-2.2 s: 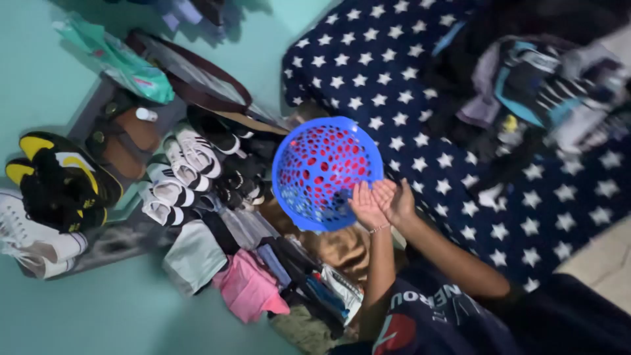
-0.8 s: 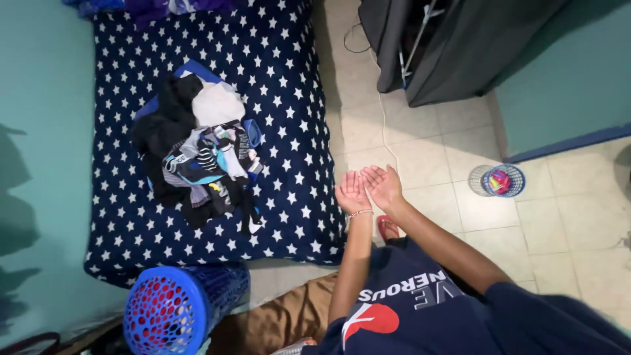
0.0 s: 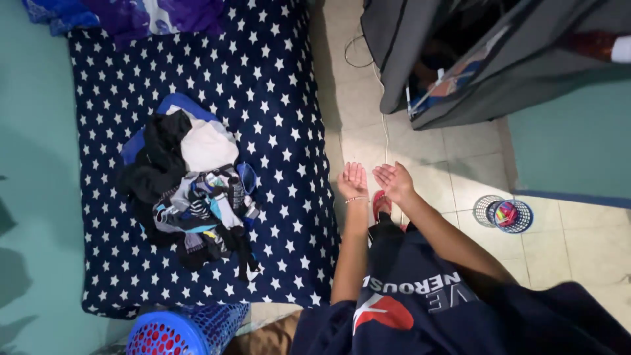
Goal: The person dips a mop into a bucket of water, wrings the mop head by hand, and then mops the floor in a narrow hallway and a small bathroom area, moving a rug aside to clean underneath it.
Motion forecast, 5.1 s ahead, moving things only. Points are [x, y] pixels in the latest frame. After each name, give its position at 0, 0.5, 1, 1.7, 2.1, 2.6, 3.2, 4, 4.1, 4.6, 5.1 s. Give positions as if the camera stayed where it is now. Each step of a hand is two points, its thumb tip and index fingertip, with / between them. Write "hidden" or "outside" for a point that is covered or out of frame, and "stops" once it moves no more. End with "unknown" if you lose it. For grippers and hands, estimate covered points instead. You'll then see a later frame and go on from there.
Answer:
white extension cord with power strip: [386, 138] [386, 138] [386, 138] [396, 190] [372, 235] [392, 213] [350, 231] [319, 334] [320, 339] [301, 328] [235, 308]
left hand: [337, 170]/[348, 160] [328, 207]/[331, 197] [382, 249]/[382, 241] [377, 255]/[375, 251] [378, 238]/[368, 246] [408, 307]/[408, 298] [414, 277]/[359, 295] outside outside outside outside
right hand: [396, 161]/[381, 164] [396, 145]/[389, 155] [392, 176]/[393, 180] [368, 186]/[366, 192] [388, 260]/[383, 258] [384, 169]/[371, 180] [366, 261]/[369, 266] [402, 339]/[351, 322] outside/[349, 345] outside outside

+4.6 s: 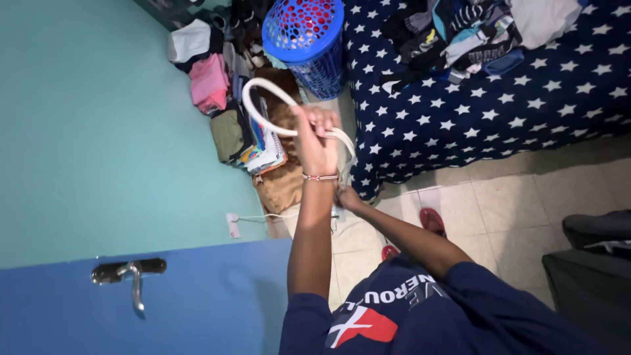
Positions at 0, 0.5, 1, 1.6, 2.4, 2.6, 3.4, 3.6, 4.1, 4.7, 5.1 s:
white extension cord with power strip: [337, 135] [364, 41] [448, 56] [425, 79] [288, 204] stops
left hand: [294, 109]/[312, 120] [305, 81]/[327, 72] [367, 112]/[377, 116] [349, 147]/[352, 142] [329, 308]/[315, 295] [342, 334]/[325, 325] outside outside outside outside [486, 335]/[480, 336]
right hand: [334, 180]/[334, 195] outside [454, 40]/[453, 35] [408, 105]/[424, 98] [316, 289]/[313, 291] [319, 313]/[319, 319] outside outside outside outside [442, 350]/[434, 340]

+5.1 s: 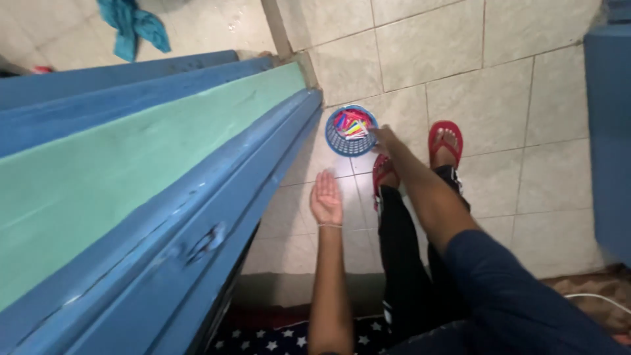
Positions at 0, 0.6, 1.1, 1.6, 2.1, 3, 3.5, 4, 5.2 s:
small blue basket of clothespins: [351, 131] [436, 113] [423, 19] outside outside stops
left hand: [315, 187]/[321, 174] [391, 184]/[409, 171] [378, 101]/[387, 82] [283, 62]/[290, 54] [294, 71]/[310, 37] outside outside outside unknown
right hand: [368, 127]/[377, 126] [447, 131]/[448, 124] [457, 40]/[444, 44] outside outside unknown

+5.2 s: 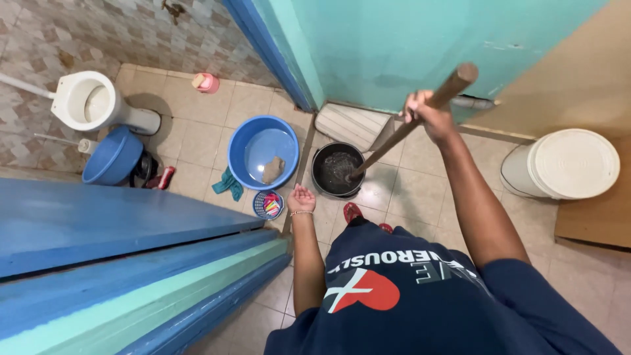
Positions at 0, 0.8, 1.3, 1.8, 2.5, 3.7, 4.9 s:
gray string mop with wooden handle: [399, 134] [389, 169] [395, 185] [405, 195] [398, 191] [390, 203] [395, 201]
left hand: [293, 185]/[296, 179] [314, 200]/[315, 197] [352, 198]/[353, 197] [356, 202]/[358, 200] [353, 188]/[354, 188] [346, 176]/[353, 172] [334, 163]/[339, 158]
right hand: [414, 103]/[422, 112] [372, 163]/[379, 153] [375, 174]/[382, 169] [381, 177]/[387, 182] [372, 173]/[380, 178] [341, 162]/[329, 182] [348, 157]/[338, 169]

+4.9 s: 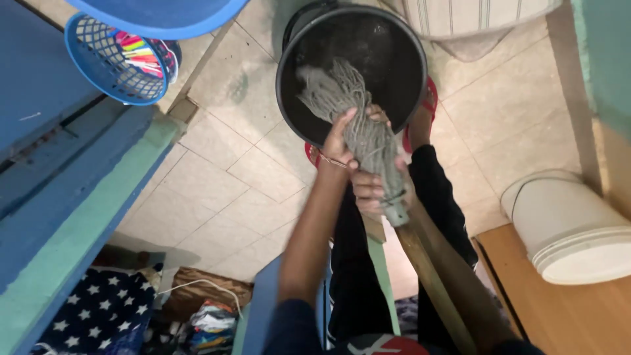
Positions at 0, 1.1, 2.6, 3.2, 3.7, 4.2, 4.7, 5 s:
gray string mop with wooden handle: [396, 215] [368, 179] [354, 183] [357, 225] [388, 241] [335, 227] [342, 197] [339, 204]
left hand: [352, 106]/[373, 98] [357, 71]/[353, 68] [369, 101]/[348, 84] [292, 148]/[314, 143] [332, 85]/[354, 64] [369, 123]/[366, 100] [368, 98]/[354, 82] [372, 117]/[362, 61]
right hand: [403, 158]/[354, 165] [338, 123]/[334, 122] [337, 150]/[334, 132] [381, 127]/[341, 114] [401, 133]/[357, 130] [326, 154]/[325, 140] [337, 140]/[350, 99] [341, 141]/[344, 113]

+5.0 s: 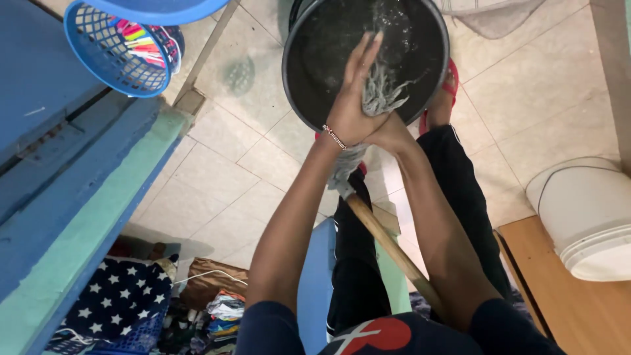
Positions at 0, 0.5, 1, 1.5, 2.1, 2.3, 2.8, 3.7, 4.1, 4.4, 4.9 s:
gray string mop with wooden handle: [353, 201] [352, 207] [357, 222] [348, 250] outside outside outside outside outside outside outside
left hand: [390, 108]/[380, 45] [388, 83]/[387, 83] [351, 74]/[355, 103] [209, 140]/[240, 136] outside outside outside outside outside outside outside
right hand: [355, 134]/[358, 104] [347, 126]/[355, 116] [349, 129]/[366, 108] [340, 246]/[343, 236] outside/[254, 341] outside outside outside outside outside outside

